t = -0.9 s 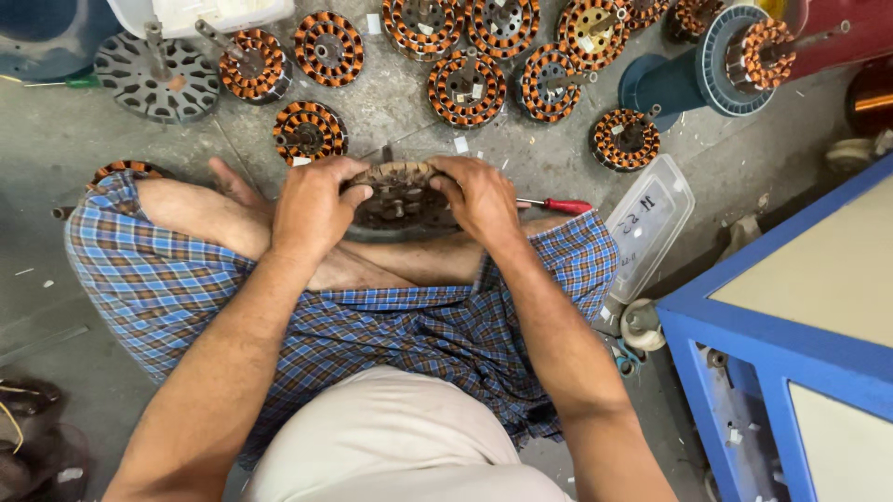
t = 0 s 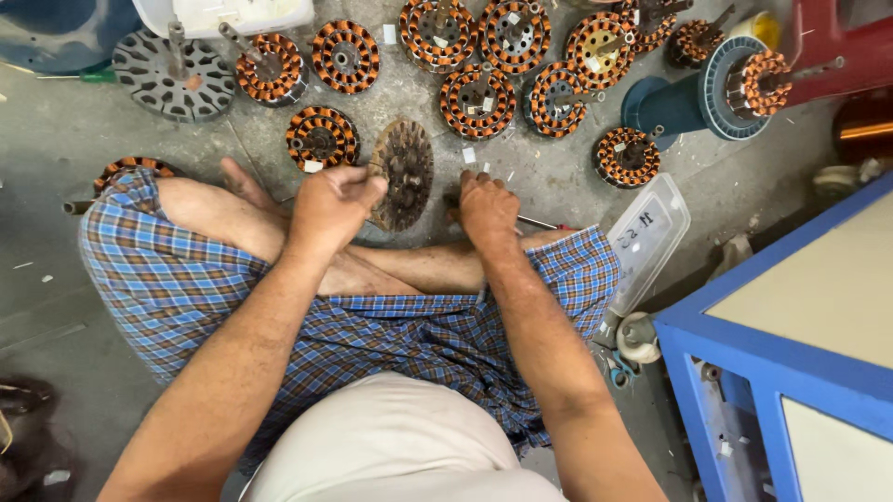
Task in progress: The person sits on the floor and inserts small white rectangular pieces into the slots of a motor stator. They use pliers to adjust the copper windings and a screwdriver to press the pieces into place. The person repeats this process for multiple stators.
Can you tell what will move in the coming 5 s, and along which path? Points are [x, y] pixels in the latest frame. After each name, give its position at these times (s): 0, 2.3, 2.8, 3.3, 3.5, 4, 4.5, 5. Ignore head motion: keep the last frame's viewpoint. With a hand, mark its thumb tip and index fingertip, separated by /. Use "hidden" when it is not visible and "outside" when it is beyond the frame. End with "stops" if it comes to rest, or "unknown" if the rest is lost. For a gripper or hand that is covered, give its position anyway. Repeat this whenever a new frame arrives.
small white insulation piece: hidden outside [395, 223] [389, 229] [392, 210] [379, 190] stops
left hand: [382, 184]/[378, 177] [358, 179]/[351, 158] [390, 231]/[391, 223] [387, 228]/[384, 225] [364, 217]/[348, 184] [369, 200]/[362, 181] stops
right hand: [452, 212]/[473, 182] [317, 27]/[330, 6] [406, 230]/[410, 225] [395, 241]/[397, 221] [395, 218]/[401, 203] [386, 188]/[389, 178] stops

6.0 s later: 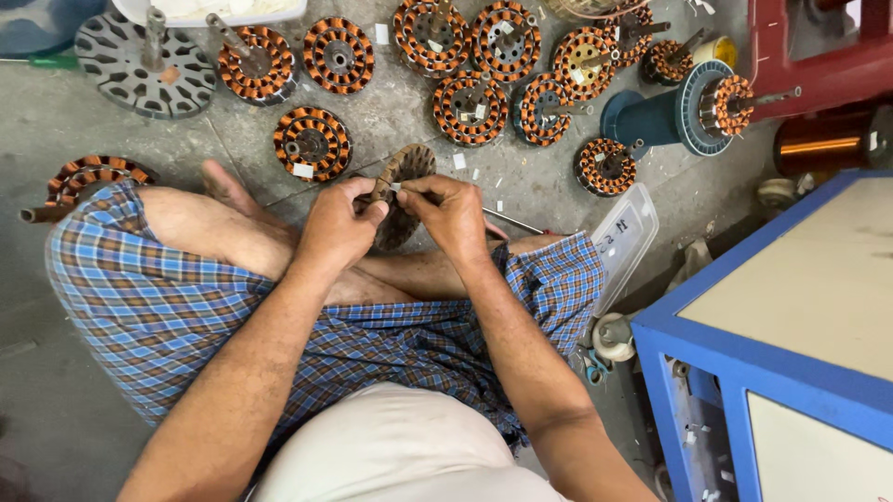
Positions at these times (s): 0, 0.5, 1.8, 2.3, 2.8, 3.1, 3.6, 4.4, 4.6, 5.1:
bare brown slotted stator core: [399, 195] [396, 193] [402, 178] [410, 176] [404, 177] [401, 181] [401, 181] [401, 201] stops
small white insulation piece: hidden hidden hidden hidden hidden [399, 194] [409, 257] [398, 198] stops
left hand: [384, 206]/[380, 187] [384, 202]/[382, 186] [390, 185]/[375, 149] [406, 178]/[389, 149] [384, 173]/[370, 149] [382, 206]/[381, 195] [409, 257]/[405, 255] [389, 216]/[370, 194] stops
right hand: [402, 195]/[404, 186] [394, 191]/[401, 181] outside outside outside [405, 201]/[405, 204] [416, 255]/[417, 252] [406, 205]/[407, 195] [400, 206]/[398, 195] [396, 201]/[402, 191]

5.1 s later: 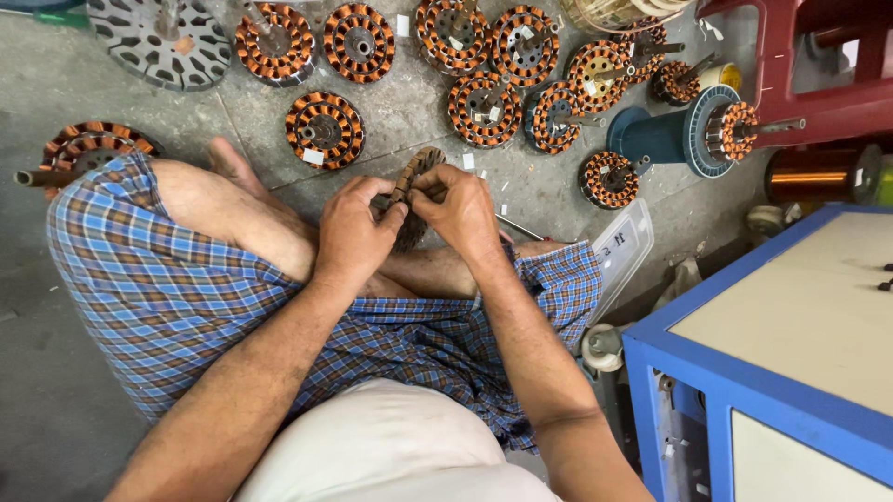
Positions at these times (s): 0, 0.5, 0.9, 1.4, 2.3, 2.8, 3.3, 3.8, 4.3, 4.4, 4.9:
small white insulation piece: [410, 197] [407, 200] [405, 197] [407, 202] hidden hidden hidden hidden [412, 178] stops
small white insulation piece: hidden hidden hidden hidden hidden hidden hidden hidden [418, 237] [421, 249] [410, 263]
left hand: [403, 209]/[391, 189] [403, 208]/[396, 194] [402, 205]/[392, 192] [405, 211]/[389, 190] [402, 219]/[389, 192] [400, 197]/[386, 183] [409, 198]/[395, 167] [356, 154]/[367, 161] [411, 246]/[413, 235] [413, 257]/[417, 246] [406, 257]/[401, 254]
right hand: [413, 195]/[420, 185] [413, 201]/[415, 194] [412, 199]/[413, 189] [418, 217]/[414, 197] [420, 213]/[409, 196] outside outside [373, 77]/[372, 62] [424, 264]/[424, 247] [426, 263]/[429, 246] [414, 279]/[417, 257]

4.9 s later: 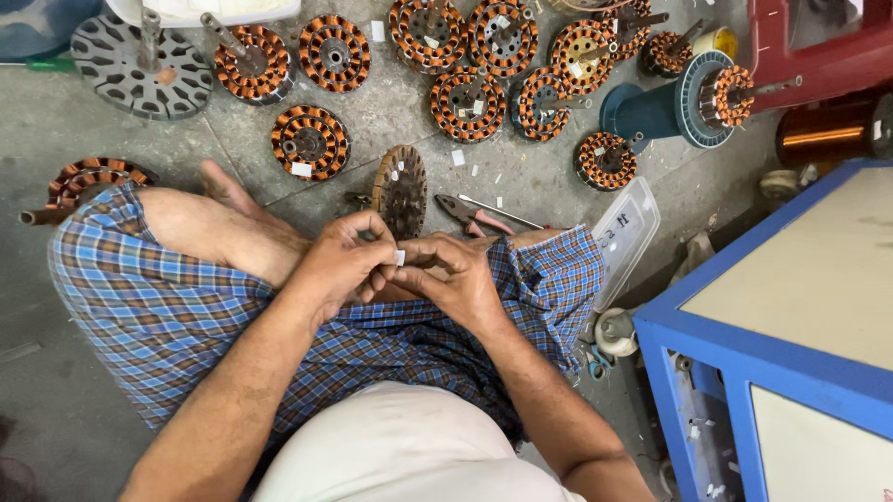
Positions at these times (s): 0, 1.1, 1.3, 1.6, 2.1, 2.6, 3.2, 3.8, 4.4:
red-handled screwdriver: [519, 219] [519, 219] [519, 219] [519, 219] [519, 219] [519, 219] [512, 217] [506, 215] [484, 185]
small white insulation piece: [399, 257] [385, 190] [384, 189] [389, 193] [388, 198] [385, 203] [380, 187] [378, 180] [386, 180]
left hand: [396, 252]/[391, 250] [378, 207]/[365, 203] [379, 207]/[367, 204] [379, 208]/[369, 189] [380, 209]/[376, 195] [378, 213]/[371, 193] [377, 214]/[367, 201] [367, 196]/[358, 187] [367, 190]/[361, 175]
right hand: [403, 271]/[405, 250] [390, 194]/[393, 185] [389, 194]/[394, 185] [396, 198]/[396, 185] [389, 196]/[390, 191] [391, 207]/[386, 187] [475, 213]/[484, 198] [507, 207]/[508, 202] [487, 200]/[460, 179]

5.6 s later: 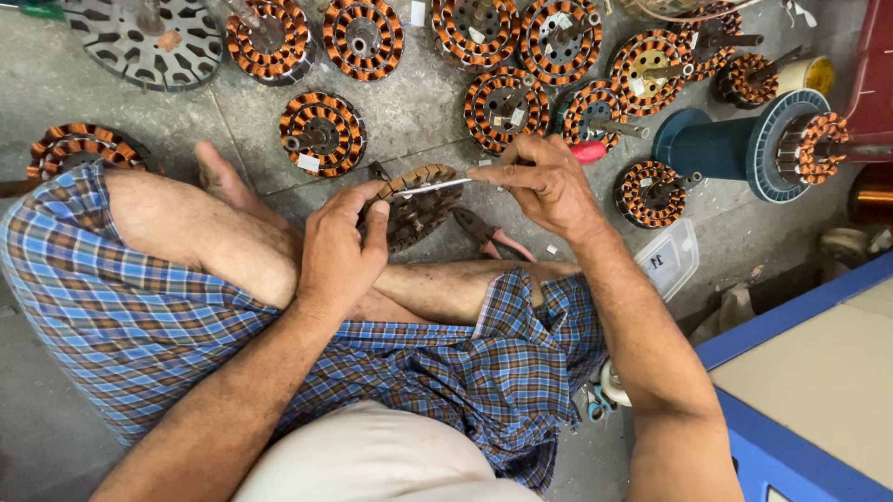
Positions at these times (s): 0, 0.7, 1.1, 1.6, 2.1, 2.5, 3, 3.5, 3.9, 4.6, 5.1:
bare brown slotted stator core: [417, 206] [418, 206] [417, 207] [417, 209] [419, 211] [414, 211] [413, 210] [410, 210] [412, 197] [433, 174] [426, 170]
red-handled screwdriver: [502, 172] [502, 169] [498, 183] [499, 176] [509, 182] [509, 183] [528, 220] stops
small white insulation piece: hidden hidden hidden hidden hidden hidden [433, 201] [423, 201] [424, 180] hidden hidden
left hand: [382, 203]/[379, 185] [383, 205]/[378, 183] [384, 205]/[380, 183] [385, 205]/[380, 186] [384, 203]/[380, 191] [379, 197]/[378, 184] [389, 203]/[379, 188] [388, 218]/[381, 196] [386, 228]/[379, 201] [394, 185]/[379, 180] [392, 186]/[370, 167]
right hand: [500, 182]/[473, 176] [503, 174]/[472, 174] [497, 191]/[471, 183] [502, 178]/[471, 177] [523, 193]/[468, 183] [524, 195]/[482, 181] [528, 231]/[518, 215] [522, 230]/[528, 217] [512, 202]/[519, 193] outside outside

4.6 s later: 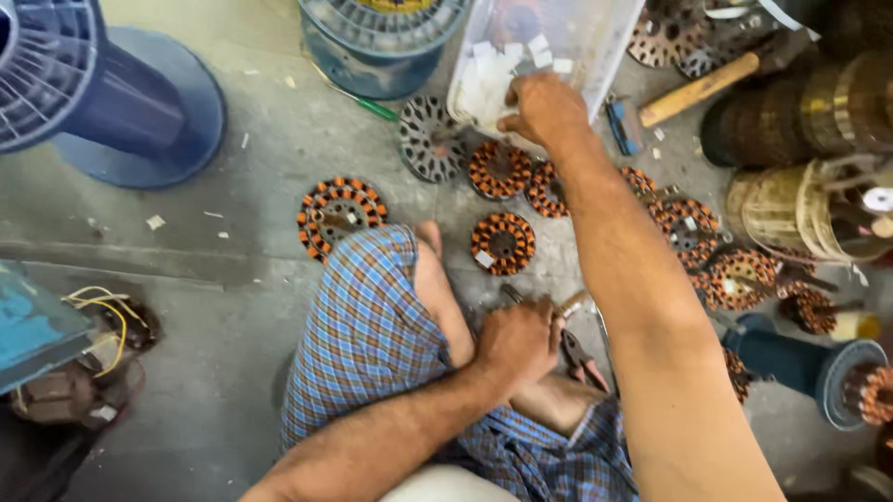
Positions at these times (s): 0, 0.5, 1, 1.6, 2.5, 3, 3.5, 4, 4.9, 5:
bare brown slotted stator core: [564, 315] [563, 311] [538, 340] [538, 340] [541, 340] [541, 339] [539, 340] [537, 338] [486, 327] [484, 325]
small white insulation piece: hidden hidden [582, 317] [552, 410] [559, 349] [556, 345] [556, 346] [548, 348] hidden hidden
left hand: [562, 320]/[544, 311] [566, 322]/[545, 302] [554, 330]/[551, 311] [555, 417]/[552, 412] [546, 363]/[545, 337] [543, 361]/[543, 337] [544, 361]/[542, 333] [538, 361]/[539, 338] [493, 335]/[486, 310] [490, 333]/[483, 308]
right hand: [504, 126]/[514, 103] [521, 112]/[527, 105] [590, 317]/[594, 301] [556, 415]/[558, 407] [564, 357]/[570, 346] [560, 351]/[563, 342] [560, 356]/[567, 342] [551, 350]/[558, 342] [530, 404]/[537, 379] [528, 409]/[534, 385]

